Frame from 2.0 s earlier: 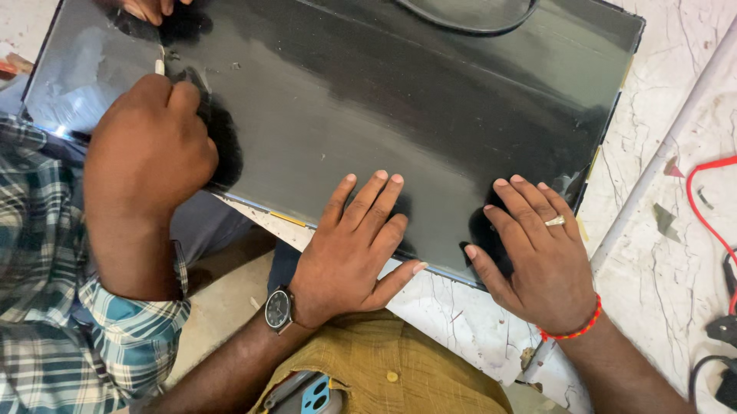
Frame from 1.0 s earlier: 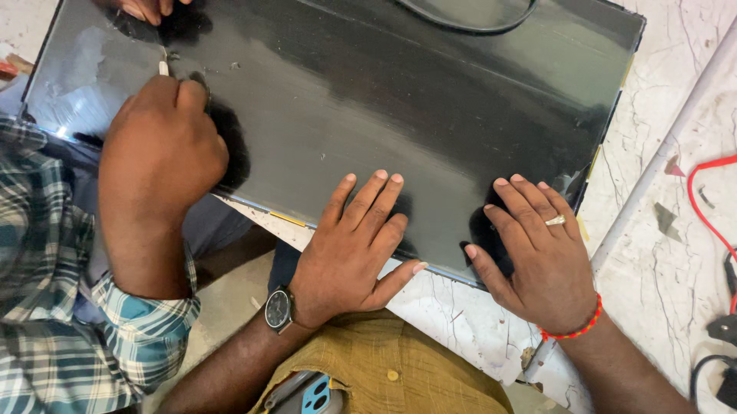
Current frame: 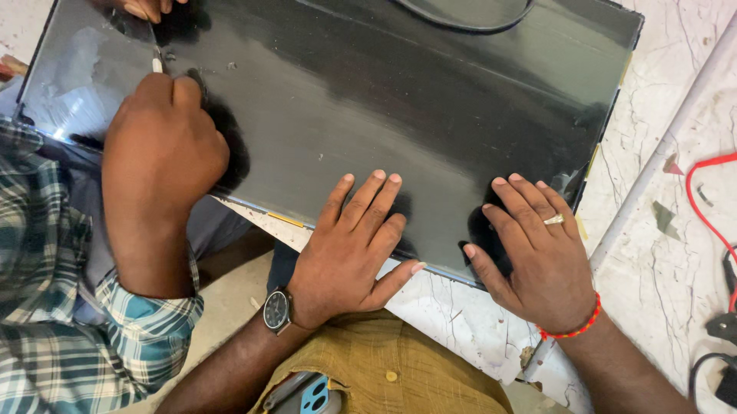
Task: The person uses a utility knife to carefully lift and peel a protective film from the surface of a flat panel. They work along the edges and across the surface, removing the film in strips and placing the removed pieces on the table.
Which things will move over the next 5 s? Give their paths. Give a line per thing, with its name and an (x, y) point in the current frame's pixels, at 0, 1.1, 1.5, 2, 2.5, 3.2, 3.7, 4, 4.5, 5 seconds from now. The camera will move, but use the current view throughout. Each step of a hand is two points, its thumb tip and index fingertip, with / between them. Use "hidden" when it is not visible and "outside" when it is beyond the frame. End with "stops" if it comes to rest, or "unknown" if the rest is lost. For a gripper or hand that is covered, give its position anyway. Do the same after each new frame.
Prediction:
left hand: (418, 265)/(395, 217) (422, 253)/(398, 206) (427, 244)/(402, 200) (428, 239)/(406, 196) (412, 251)/(396, 212) (402, 260)/(388, 235) (395, 276)/(380, 251) (395, 281)/(380, 258) (251, 258)/(210, 247) (183, 263)/(88, 283)
right hand: (469, 246)/(488, 209) (473, 234)/(493, 197) (476, 226)/(496, 189) (553, 193)/(546, 163) (490, 239)/(485, 217) (478, 259)/(482, 237) (464, 269)/(471, 251) (467, 268)/(474, 249) (463, 266)/(472, 248) (459, 266)/(467, 250)

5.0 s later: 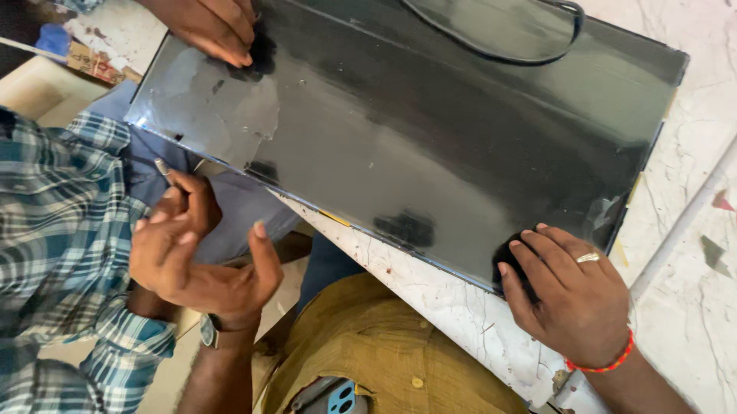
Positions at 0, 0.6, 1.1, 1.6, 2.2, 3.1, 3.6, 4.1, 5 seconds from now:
white-handled utility knife: (165, 173) (184, 177) (385, 241) (577, 272) (621, 269) (610, 251) stops
left hand: (257, 226)/(190, 226) (186, 198)/(182, 195) (340, 259)/(335, 242) (489, 292)/(493, 257) (475, 290)/(468, 239) (480, 287)/(480, 232) (480, 286)/(480, 233) (482, 287)/(484, 233) (493, 292)/(504, 238)
right hand: (506, 261)/(516, 245) (510, 266)/(520, 246) (476, 300)/(489, 261) (538, 321)/(541, 287) (617, 313)/(626, 292) (604, 294)/(613, 272) (602, 293)/(613, 271) (591, 294)/(606, 272) (592, 292)/(605, 270)

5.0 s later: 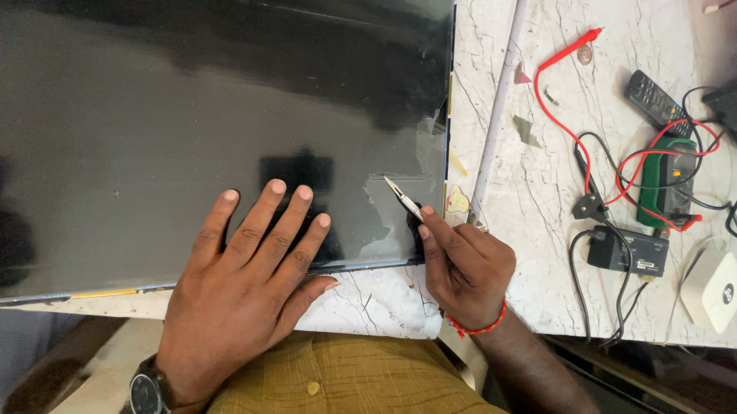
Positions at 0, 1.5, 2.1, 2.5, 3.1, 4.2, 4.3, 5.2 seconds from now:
white-handled utility knife: (413, 208) (422, 204) (421, 201) (420, 203) (421, 202) (415, 195) (414, 195) (416, 170)
left hand: (333, 288)/(323, 221) (347, 294)/(333, 226) (347, 293)/(335, 224) (345, 291)/(334, 227) (343, 290)/(334, 227) (341, 294)/(330, 227) stops
right hand: (425, 229)/(427, 206) (435, 224)/(436, 200) (434, 221)/(436, 197) (434, 225)/(434, 197) (431, 219)/(433, 198) (427, 213)/(429, 189) (426, 211)/(427, 188) (445, 181)/(432, 163)

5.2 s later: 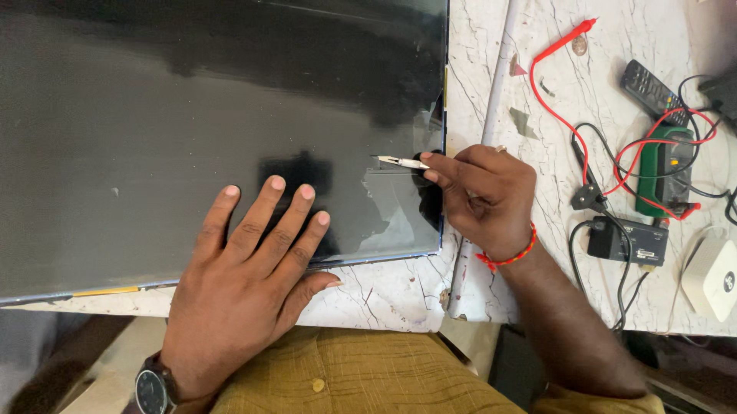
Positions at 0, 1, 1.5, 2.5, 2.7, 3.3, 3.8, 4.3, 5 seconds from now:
white-handled utility knife: (412, 164) (405, 140) (401, 141) (396, 143) (394, 142) (392, 143) (390, 144) (386, 143) (381, 143)
right hand: (442, 175)/(428, 156) (449, 134)/(418, 127) (439, 135)/(410, 128) (427, 142)/(405, 132) (430, 140)/(404, 132) (423, 142)/(403, 134) (423, 141)/(402, 133) (414, 139)/(398, 133) (407, 140)/(393, 131)

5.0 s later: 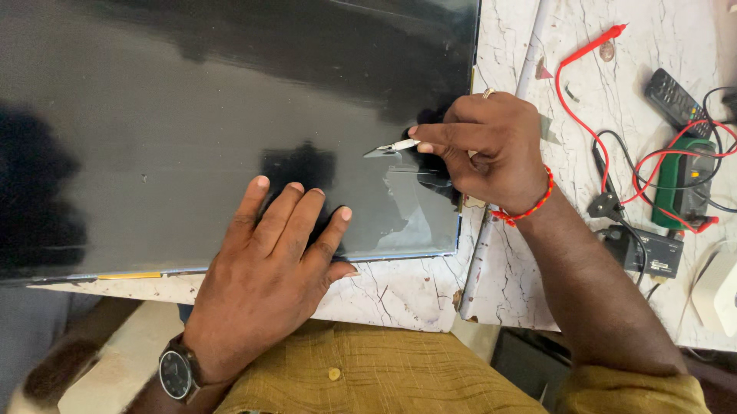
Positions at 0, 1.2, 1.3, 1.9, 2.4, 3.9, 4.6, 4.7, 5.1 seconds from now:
white-handled utility knife: (404, 145) (400, 144) (400, 144) (396, 143) (391, 143) (378, 142) (369, 141) (368, 141) (348, 140)
right hand: (431, 143)/(418, 134) (429, 140)/(414, 134) (428, 141)/(413, 134) (428, 142)/(408, 132) (421, 139)/(405, 130) (409, 139)/(389, 128) (397, 138)/(381, 130) (397, 138)/(379, 130) (379, 139)/(359, 130)

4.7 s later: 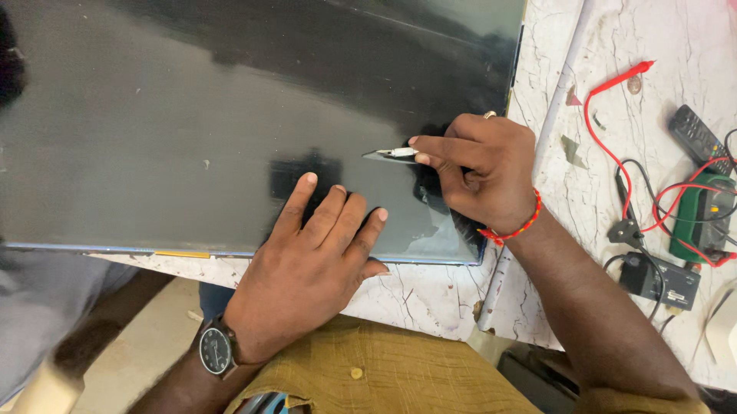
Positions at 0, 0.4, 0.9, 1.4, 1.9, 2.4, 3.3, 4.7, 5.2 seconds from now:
white-handled utility knife: (404, 152) (386, 149) (373, 146) (366, 140) (358, 135) (350, 132) (336, 127) (320, 115) (316, 109)
left hand: (384, 278)/(379, 213) (381, 274)/(370, 211) (375, 274)/(364, 209) (373, 269)/(363, 208) (370, 266)/(362, 206) stops
right hand: (431, 151)/(417, 143) (415, 151)/(399, 140) (404, 149)/(385, 136) (398, 142)/(378, 128) (399, 141)/(371, 124) (382, 133)/(361, 120) (367, 126)/(346, 116) (351, 108)/(330, 101) (345, 100)/(324, 95)

